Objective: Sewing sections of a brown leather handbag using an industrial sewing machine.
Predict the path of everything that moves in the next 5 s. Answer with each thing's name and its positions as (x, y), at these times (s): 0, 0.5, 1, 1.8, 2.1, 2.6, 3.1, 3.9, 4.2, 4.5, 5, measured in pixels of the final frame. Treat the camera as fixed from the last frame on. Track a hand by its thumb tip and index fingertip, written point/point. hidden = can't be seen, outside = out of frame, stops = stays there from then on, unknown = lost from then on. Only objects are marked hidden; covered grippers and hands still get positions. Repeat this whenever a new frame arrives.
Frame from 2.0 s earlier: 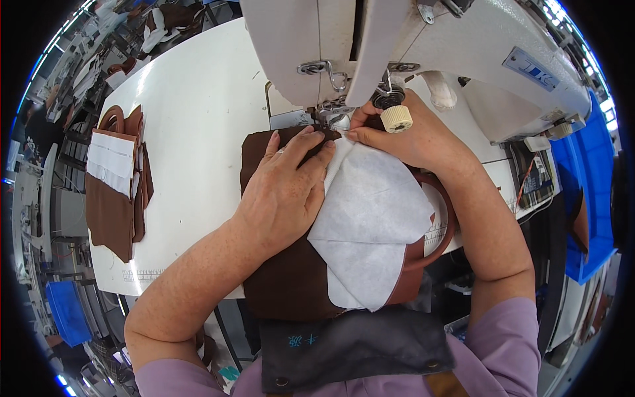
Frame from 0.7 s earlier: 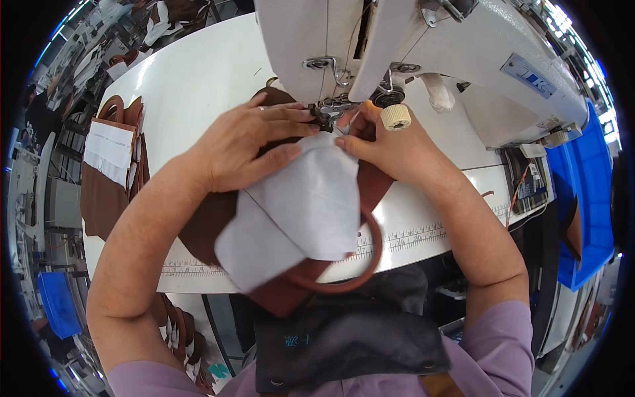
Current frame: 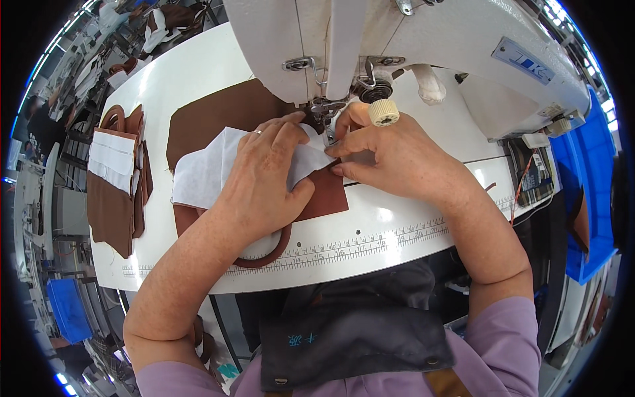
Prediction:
brown leather handbag section with white lining: (253, 169) (253, 169) (250, 166) (249, 156) (251, 159) (252, 164) (257, 168) (254, 167) (253, 166) (253, 163) (249, 158)
left hand: (296, 175)/(302, 139) (290, 179)/(310, 131) (291, 176)/(309, 133) (290, 156)/(289, 112) (291, 160)/(305, 135) (299, 152)/(308, 138) (299, 155)/(310, 142) (305, 151)/(312, 143) stops
right hand: (344, 168)/(338, 154) (344, 172)/(337, 156) (345, 166)/(338, 152) (338, 161)/(339, 146) (341, 159)/(339, 146) (353, 144)/(346, 138) (348, 168)/(353, 166) (344, 146)/(340, 144) (350, 151)/(349, 149) (353, 155)/(354, 150) (353, 155)/(344, 149)

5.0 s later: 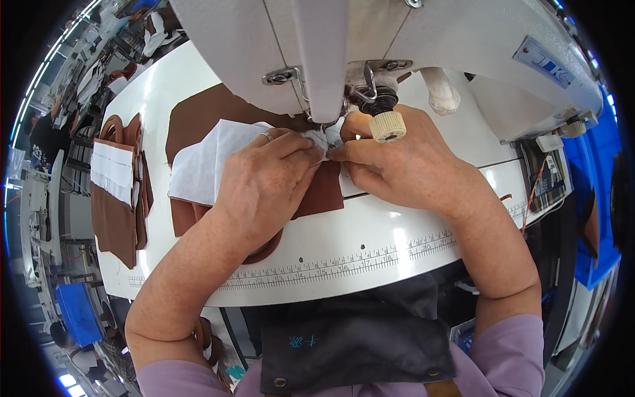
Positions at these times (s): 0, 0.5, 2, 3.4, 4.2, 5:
brown leather handbag section with white lining: (248, 169) (246, 153) (246, 165) (276, 242) (289, 277) (300, 267)
black thread snips: hidden hidden hidden (470, 200) (459, 192) (340, 194)
left hand: (307, 164)/(316, 152) (304, 141)/(313, 133) (307, 152)/(313, 139) (321, 192)/(274, 171) (288, 206)/(287, 202) (298, 216)/(301, 204)
right hand: (358, 162)/(349, 156) (352, 153)/(338, 134) (383, 75)/(365, 104) (352, 227)/(338, 200) (442, 187)/(451, 166) (352, 191)/(345, 175)

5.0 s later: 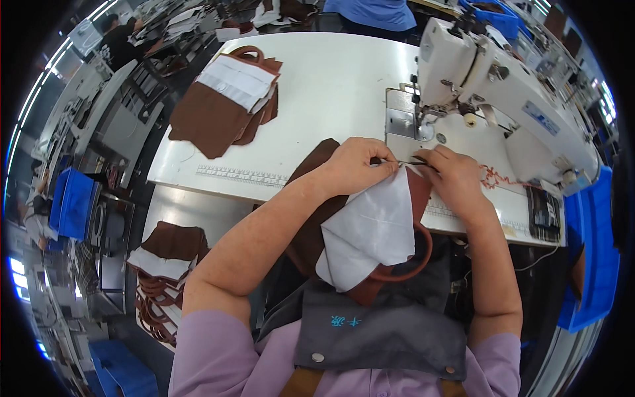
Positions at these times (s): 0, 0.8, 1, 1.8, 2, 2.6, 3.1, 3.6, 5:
brown leather handbag section with white lining: (359, 220) (354, 199) (363, 205) (370, 231) (388, 258) (185, 229) (177, 246) (206, 258) (206, 258)
black thread snips: (421, 163) (466, 167) stops
left hand: (389, 168)/(390, 165) (289, 192)/(287, 167) (287, 220)/(293, 191) (289, 248)/(249, 171) (320, 279)/(310, 227) (156, 228)/(154, 220) (148, 260)/(142, 260) (193, 119)/(190, 105) (79, 83)/(89, 122)
right hand: (423, 168)/(423, 157) (412, 216)/(413, 198) (425, 190)/(422, 189) (385, 198)/(404, 200) (345, 259)/(355, 232) (386, 175)/(382, 172) (383, 183)/(382, 185) (374, 175)/(369, 175) (286, 92)/(278, 86)

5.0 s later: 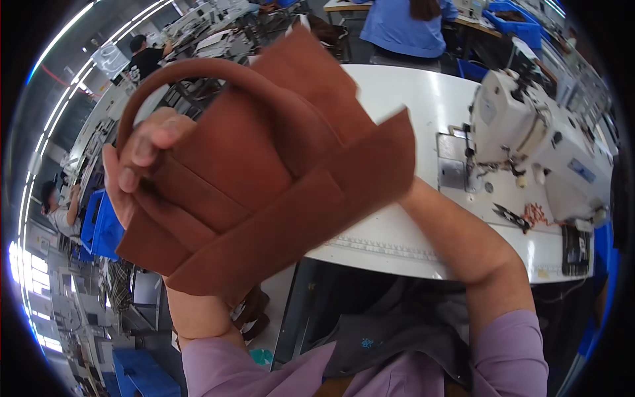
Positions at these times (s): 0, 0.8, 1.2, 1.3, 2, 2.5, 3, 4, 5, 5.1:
brown leather handbag section with white lining: (273, 174) (422, 246) (410, 273) (414, 281) (416, 286) (412, 300) (415, 310) (413, 273) (412, 281) (413, 281)
left hand: (101, 153)/(125, 203) (365, 170)/(366, 189) (357, 253)/(379, 239) (373, 260)/(394, 244) (413, 250)/(402, 245) (418, 287)/(411, 265) (418, 294)/(414, 284) (384, 366)/(355, 328) (414, 260)/(417, 241) (414, 260)/(417, 244)
right hand: (342, 142)/(331, 130) (473, 255)/(458, 243) (453, 270)/(446, 264) (451, 273)/(445, 267) (453, 275)/(450, 271) (432, 280)/(426, 270) (435, 301)/(433, 289) (439, 251)/(441, 242) (437, 265)/(445, 254) (438, 263)/(446, 253)

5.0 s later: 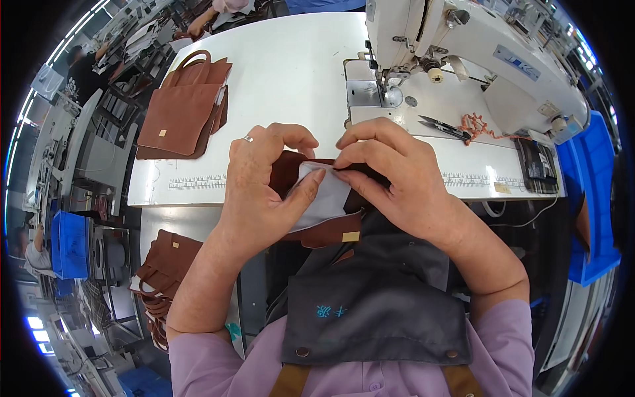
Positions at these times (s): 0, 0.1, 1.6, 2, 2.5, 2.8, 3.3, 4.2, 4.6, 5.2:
brown leather handbag section with white lining: (319, 198) (319, 198) (327, 224) (327, 221) (317, 217) (310, 220) (305, 222) (310, 168) (316, 168) (308, 159)
left hand: (317, 176)/(312, 153) (317, 175)/(312, 155) (318, 199)/(312, 198) (318, 197)/(312, 195) (312, 188)/(308, 176) (299, 194)/(292, 183) (287, 194)/(288, 187) (348, 121)/(347, 121) (361, 128)/(361, 119) (345, 150)/(346, 136)
right hand: (346, 176)/(346, 159) (345, 174)/(347, 158) (356, 206)/(365, 202) (355, 204)/(367, 200) (347, 198)/(350, 193) (343, 197)/(345, 191) (335, 193)/(338, 187) (360, 161)/(367, 159) (368, 170)/(372, 155) (368, 164)/(371, 150)

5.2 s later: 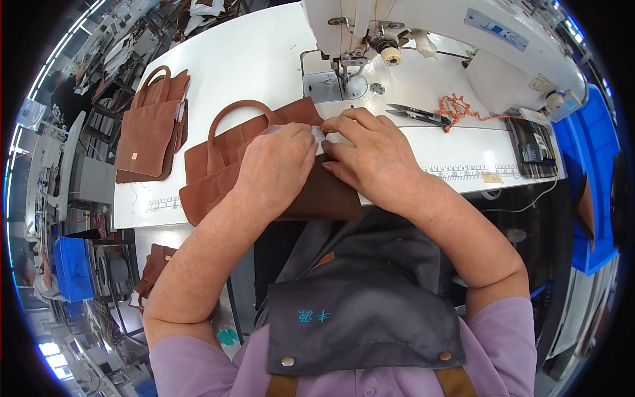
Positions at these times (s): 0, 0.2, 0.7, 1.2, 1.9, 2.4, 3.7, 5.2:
brown leather handbag section with white lining: (268, 169) (269, 170) (271, 168) (278, 166) (293, 139) (291, 132) (291, 132) (280, 105)
left hand: (307, 153)/(307, 138) (302, 141)/(305, 130) (303, 143)/(308, 134) (310, 139)/(316, 128) (329, 93)/(332, 86) (331, 89)/(333, 83) (331, 90)/(333, 84) (336, 123)/(333, 93)
right hand: (333, 166)/(335, 150) (331, 167)/(335, 151) (333, 167)/(336, 152) (343, 164)/(339, 145) (351, 115)/(361, 107) (351, 112)/(363, 105) (357, 113)/(359, 105) (356, 107)/(359, 93)

